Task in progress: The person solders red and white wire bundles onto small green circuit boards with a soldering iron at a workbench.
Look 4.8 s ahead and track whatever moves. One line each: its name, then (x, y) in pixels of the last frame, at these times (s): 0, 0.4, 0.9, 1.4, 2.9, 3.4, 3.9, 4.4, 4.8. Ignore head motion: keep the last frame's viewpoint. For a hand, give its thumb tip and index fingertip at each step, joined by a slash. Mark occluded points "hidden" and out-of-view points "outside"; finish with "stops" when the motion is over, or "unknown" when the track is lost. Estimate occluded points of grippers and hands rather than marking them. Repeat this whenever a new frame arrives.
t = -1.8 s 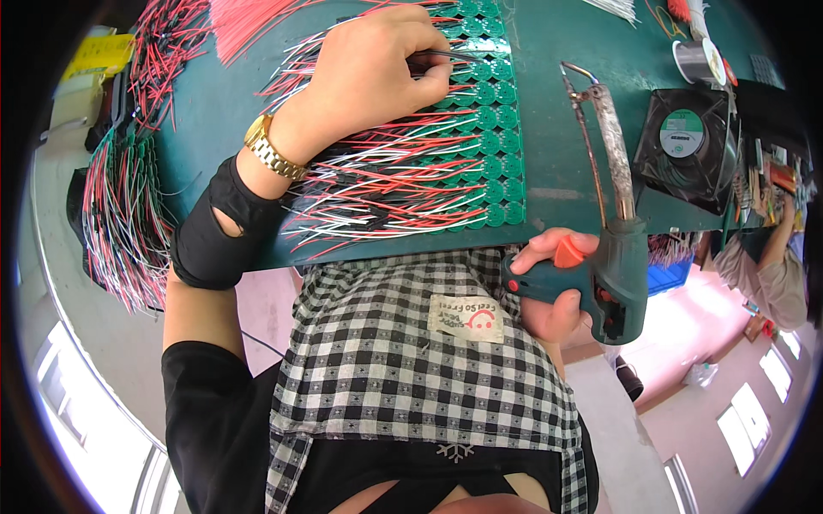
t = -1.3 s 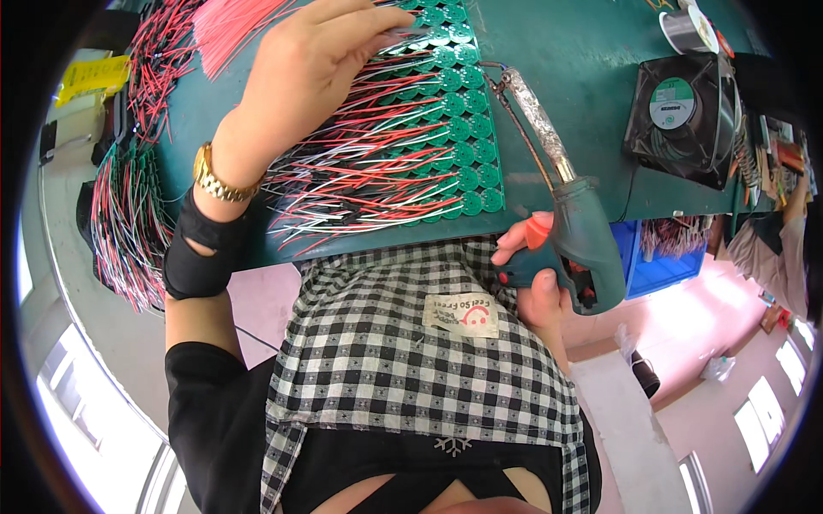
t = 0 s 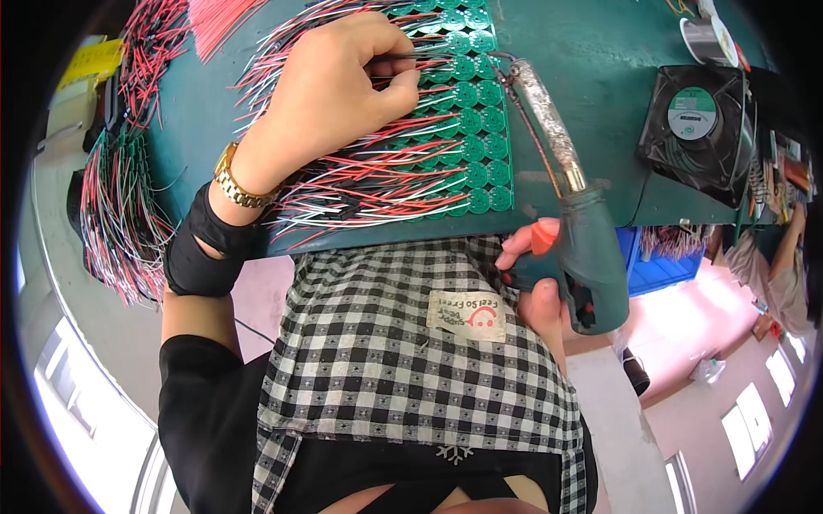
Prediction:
green soldering gun: (588, 227) (583, 227) (579, 250) (563, 241) (577, 250) (564, 261) (554, 253) (562, 254) (573, 264)
small bunch of black wires: (396, 59) (399, 62) (406, 81) (404, 89) (411, 86) (409, 117) (408, 115) (400, 110) (398, 101)
left hand: (405, 71)/(399, 60) (403, 71)/(397, 61) (414, 91)/(418, 71) (410, 90)/(408, 82) (420, 100)/(419, 85) (414, 120)/(411, 116) (414, 114)/(409, 106) (404, 109)/(402, 100) (405, 107)/(410, 97)
right hand: (538, 285)/(538, 224) (538, 289)/(536, 226) (537, 305)/(531, 246) (523, 304)/(523, 239) (536, 305)/(534, 241) (530, 322)/(522, 260) (513, 309)/(508, 264) (518, 308)/(515, 252) (527, 318)/(524, 261)

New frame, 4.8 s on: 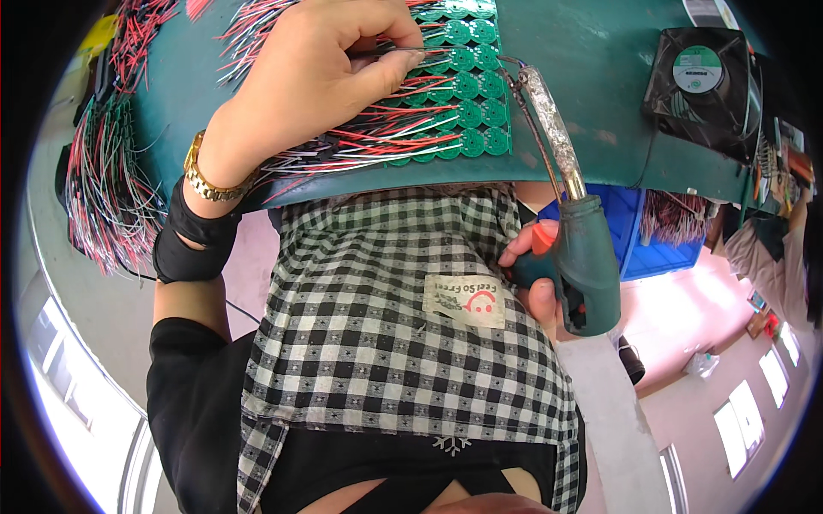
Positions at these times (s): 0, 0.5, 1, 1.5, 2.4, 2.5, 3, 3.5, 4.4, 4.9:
green soldering gun: (584, 231) (571, 216) (560, 203) (561, 205) (594, 209) (597, 208) (596, 211) (574, 216) (580, 217) (583, 222)
small bunch of black wires: (396, 50) (406, 55) (407, 46) (406, 46) (419, 46) (421, 41) (414, 57) (412, 69) (421, 69) hidden
left hand: (404, 57)/(410, 46) (419, 57)/(429, 40) (418, 49)/(418, 40) (415, 49)/(413, 40) (423, 44)/(422, 34) (425, 43)/(427, 32) (413, 45)/(437, 20) (423, 63)/(422, 53) (419, 65)/(421, 53) (441, 56)/(448, 29)
right hand: (536, 288)/(529, 229) (523, 277)/(518, 218) (514, 267)/(509, 219) (511, 269)/(509, 213) (546, 256)/(566, 196) (553, 256)/(564, 198) (548, 269)/(553, 204) (527, 276)/(522, 215) (535, 273)/(534, 212) (534, 275)/(533, 219)

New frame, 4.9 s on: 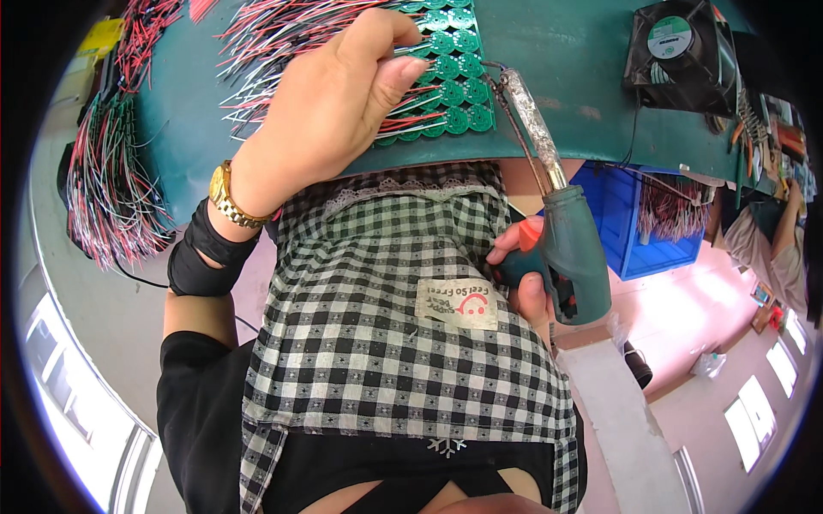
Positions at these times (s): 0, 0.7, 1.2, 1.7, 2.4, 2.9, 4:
green soldering gun: (570, 221) (567, 236) (565, 231) (552, 227) (553, 221) (587, 206) (596, 192)
left hand: (417, 66)/(423, 40) (401, 47)/(399, 51) (419, 88)/(423, 82) (408, 93)/(411, 88) (405, 83)/(405, 77) (406, 78)/(406, 73) outside
right hand: (523, 277)/(519, 222) (523, 289)/(514, 240) (526, 287)/(511, 238) (515, 292)/(502, 242) (517, 285)/(511, 230) (542, 262)/(557, 195) (554, 247)/(561, 189)

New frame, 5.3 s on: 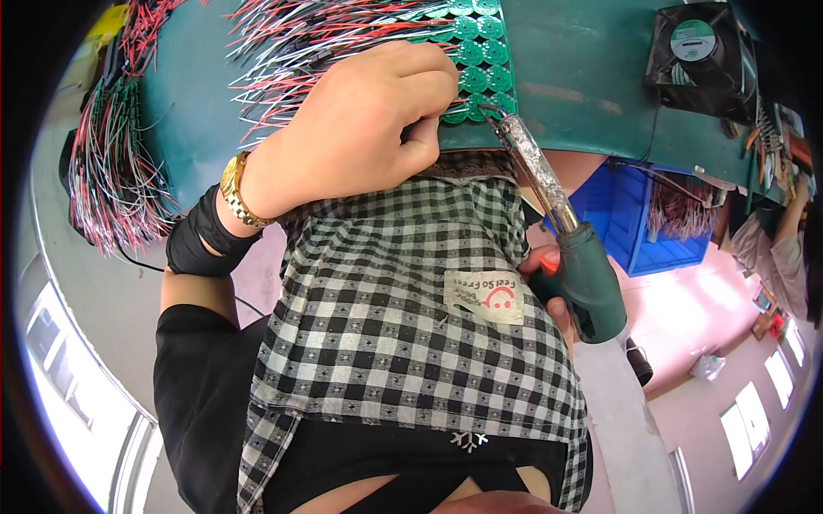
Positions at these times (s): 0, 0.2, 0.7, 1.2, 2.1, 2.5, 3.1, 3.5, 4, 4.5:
green soldering gun: (583, 252) (581, 247) (608, 257) (625, 250) (637, 240) (644, 230) (650, 233) (662, 230) (637, 108) (611, 145)
left hand: (420, 112)/(420, 111) (418, 109)/(421, 107) (423, 109)/(426, 107) (427, 109)/(439, 102) outside outside unknown
right hand: (551, 308)/(539, 254) (546, 307)/(543, 252) (546, 305)/(548, 255) (575, 297)/(588, 225) (584, 277)/(602, 219) (590, 281)/(610, 215) (595, 281)/(612, 212) (602, 270)/(622, 203) (599, 179)/(579, 111) (575, 224)/(563, 160)

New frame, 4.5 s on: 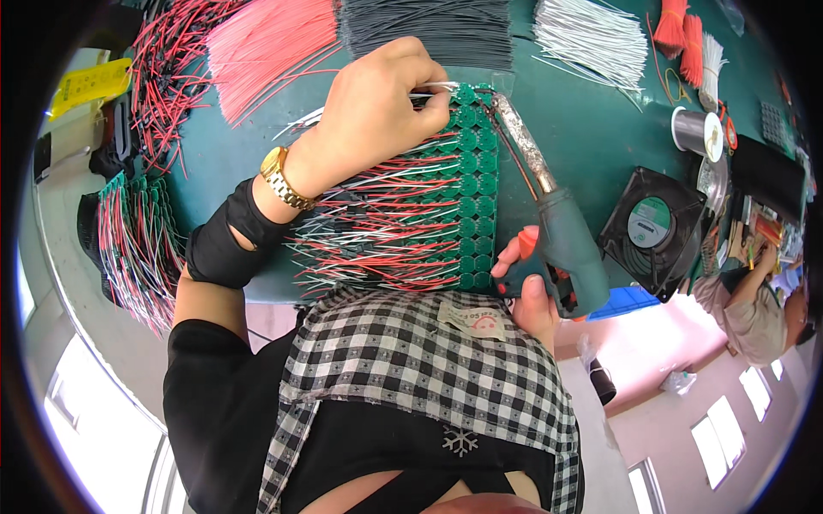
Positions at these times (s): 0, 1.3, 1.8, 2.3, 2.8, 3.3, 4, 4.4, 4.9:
green soldering gun: (563, 221) (569, 235) (557, 232) (543, 229) (560, 230) (551, 230) (551, 238) (569, 209) (554, 192)
small bunch of white wires: (430, 89) (432, 85) (435, 112) (433, 109) (423, 104) (431, 119) (415, 133) (433, 73) (434, 73)
left hand: (436, 92)/(436, 82) (440, 86)/(435, 82) (436, 115)/(437, 107) (435, 114)/(432, 108) (428, 109)/(428, 98) (426, 110)/(442, 101) (415, 128)/(418, 120) (443, 82)/(438, 73) (439, 82)/(436, 72)
right hand: (527, 281)/(524, 229) (540, 291)/(536, 234) (532, 287)/(521, 244) (511, 281)/(506, 257) (530, 286)/(527, 234) (522, 281)/(516, 244) (521, 288)/(517, 238) (536, 264)/(526, 216) (519, 247)/(517, 212)

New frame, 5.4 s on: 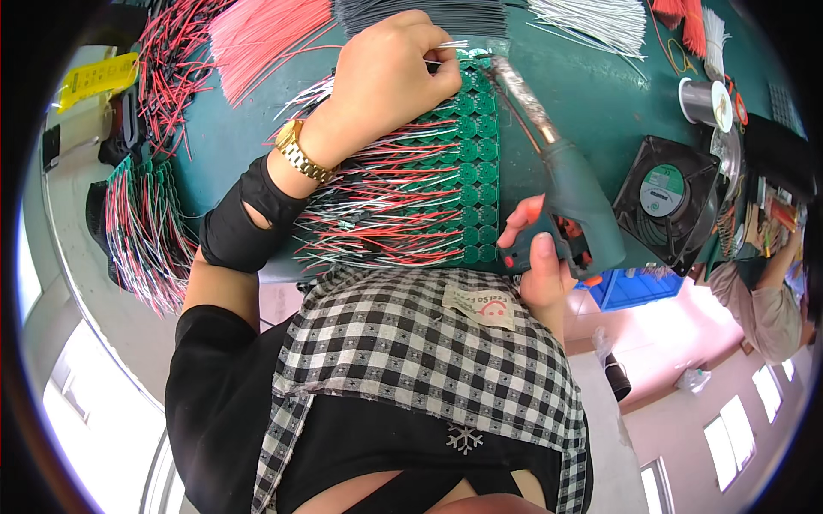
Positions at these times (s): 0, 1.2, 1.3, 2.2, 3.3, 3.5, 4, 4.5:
green soldering gun: (572, 177) (592, 202) (594, 207) (562, 205) (562, 225) (561, 224) (561, 230) (558, 223)
small bunch of white wires: (444, 48) (442, 27) (454, 64) (441, 84) (442, 98) (443, 99) (447, 101) hidden
left hand: (444, 56)/(440, 48) (438, 43)/(442, 23) (451, 65)/(453, 52) (447, 82)/(443, 75) (442, 96)/(446, 90) stops
right hand: (535, 236)/(525, 204) (562, 261)/(554, 208) (561, 264)/(552, 210) (526, 263)/(520, 236) (530, 282)/(525, 242) (526, 276)/(521, 246) stops

